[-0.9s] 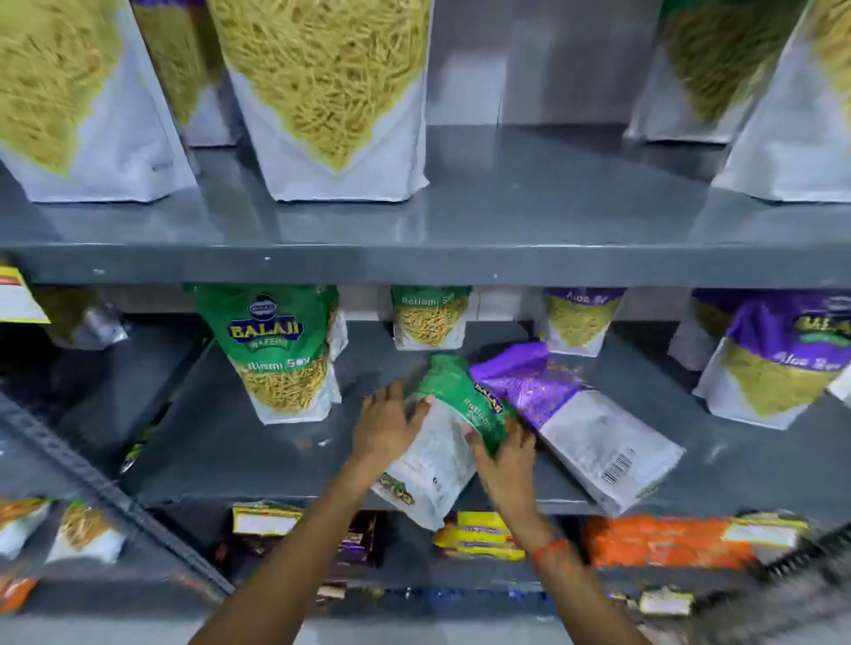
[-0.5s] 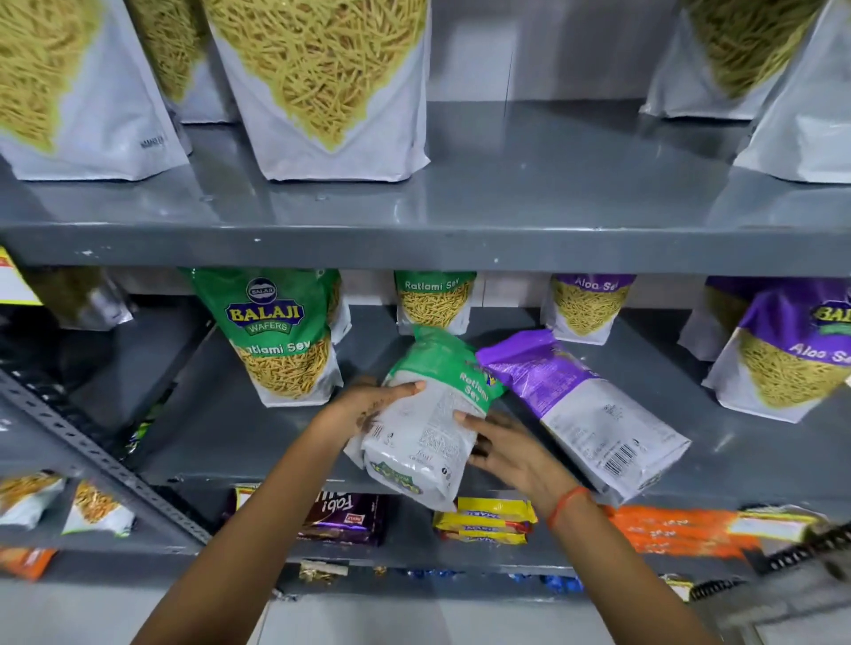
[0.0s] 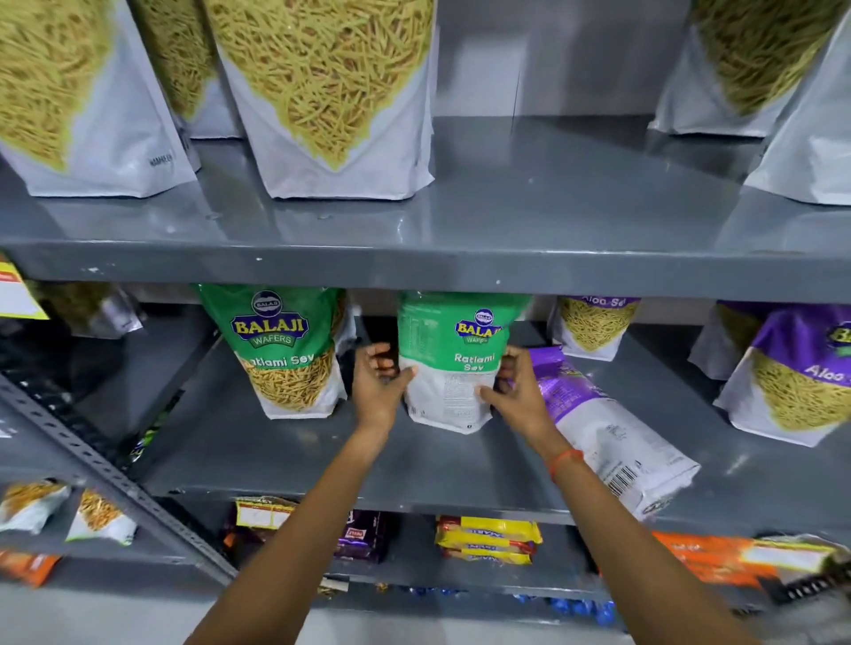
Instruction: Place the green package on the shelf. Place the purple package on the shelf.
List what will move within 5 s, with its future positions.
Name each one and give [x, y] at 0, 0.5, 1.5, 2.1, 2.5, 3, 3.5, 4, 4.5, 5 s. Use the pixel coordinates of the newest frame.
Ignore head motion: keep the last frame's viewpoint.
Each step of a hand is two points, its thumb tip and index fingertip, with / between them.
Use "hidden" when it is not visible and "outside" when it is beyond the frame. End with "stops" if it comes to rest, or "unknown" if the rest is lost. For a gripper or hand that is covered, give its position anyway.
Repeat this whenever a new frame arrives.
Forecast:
green Balaji Ratlami Sev pouch: [455, 356] [449, 352] [428, 352] stops
purple Balaji Aloo Sev pouch: [609, 432] [609, 432] [610, 434] [629, 430] [651, 366] [649, 361] [626, 366] [634, 351] stops
purple Balaji Aloo Sev pouch: [795, 372] [795, 372] [795, 372] [795, 372] [795, 372] [795, 372] [795, 372] [795, 372] [790, 357] [841, 408]
left hand: [413, 373]/[391, 352] [460, 395]/[426, 375] [465, 398]/[436, 357] [585, 442]/[587, 434] [577, 362]/[589, 350] [674, 410]/[620, 384] [589, 390]/[579, 367] [736, 409]/[701, 356] [781, 434]/[777, 400] outside/[826, 468]
right hand: [476, 394]/[495, 356] [451, 447]/[433, 416] [503, 381]/[505, 371] [640, 407]/[640, 430] [664, 386]/[673, 368] [644, 445]/[631, 426] [662, 391]/[662, 352] [766, 390]/[792, 355] outside/[850, 394] outside

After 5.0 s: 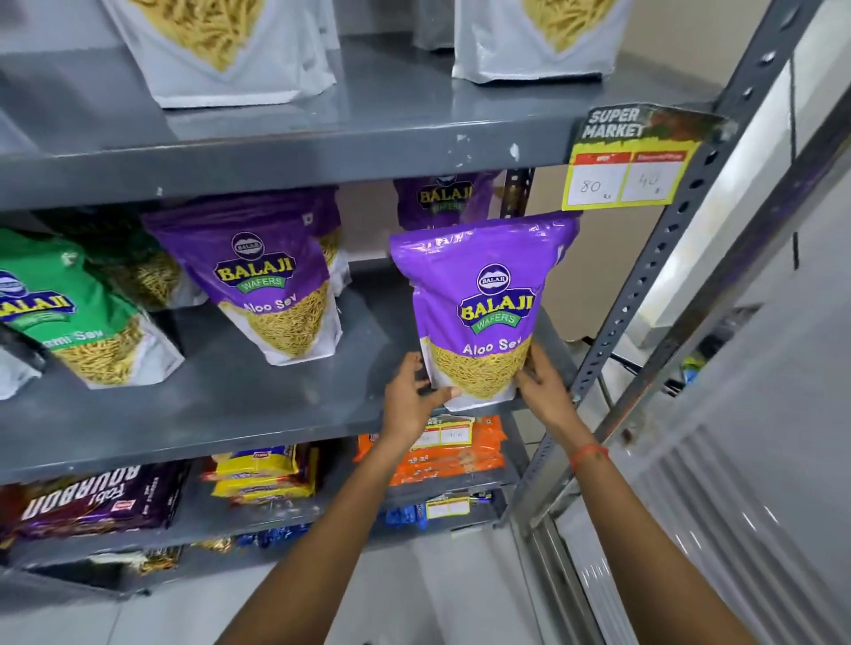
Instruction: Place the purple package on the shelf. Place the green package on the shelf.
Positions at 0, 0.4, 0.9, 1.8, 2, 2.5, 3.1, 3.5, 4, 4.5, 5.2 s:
green Balaji Ratlami Sev pouch: [66, 313] [66, 313] [66, 313] [66, 313] [66, 313] [66, 313] [78, 376] [21, 390] [7, 387] [19, 381] [19, 381]
purple Balaji Aloo Sev pouch: [262, 279] [262, 279] [262, 279] [286, 349] [296, 346] [321, 351] stops
purple Balaji Aloo Sev pouch: [485, 313] [494, 315] [518, 336] [518, 336] [518, 336] [518, 336] [518, 336] [518, 336] [518, 336] hidden hidden
green Balaji Ratlami Sev pouch: [13, 366] [13, 366] [13, 366] [13, 366] [13, 366] [13, 366] [13, 366] [13, 366] [13, 366] outside [6, 370]
left hand: [460, 390]/[438, 366] [466, 399]/[435, 362] [263, 359]/[197, 321] [259, 436]/[255, 393] [265, 432]/[261, 389] [40, 393]/outside [43, 468]/[43, 437] outside outside outside outside
right hand: [510, 366]/[510, 335] [511, 375]/[522, 343] [274, 336]/[333, 301] [307, 429]/[322, 394] [312, 427]/[328, 391] [44, 411]/[64, 362] [82, 452]/[124, 399] [65, 413]/[79, 387] [70, 392]/[80, 377] outside outside

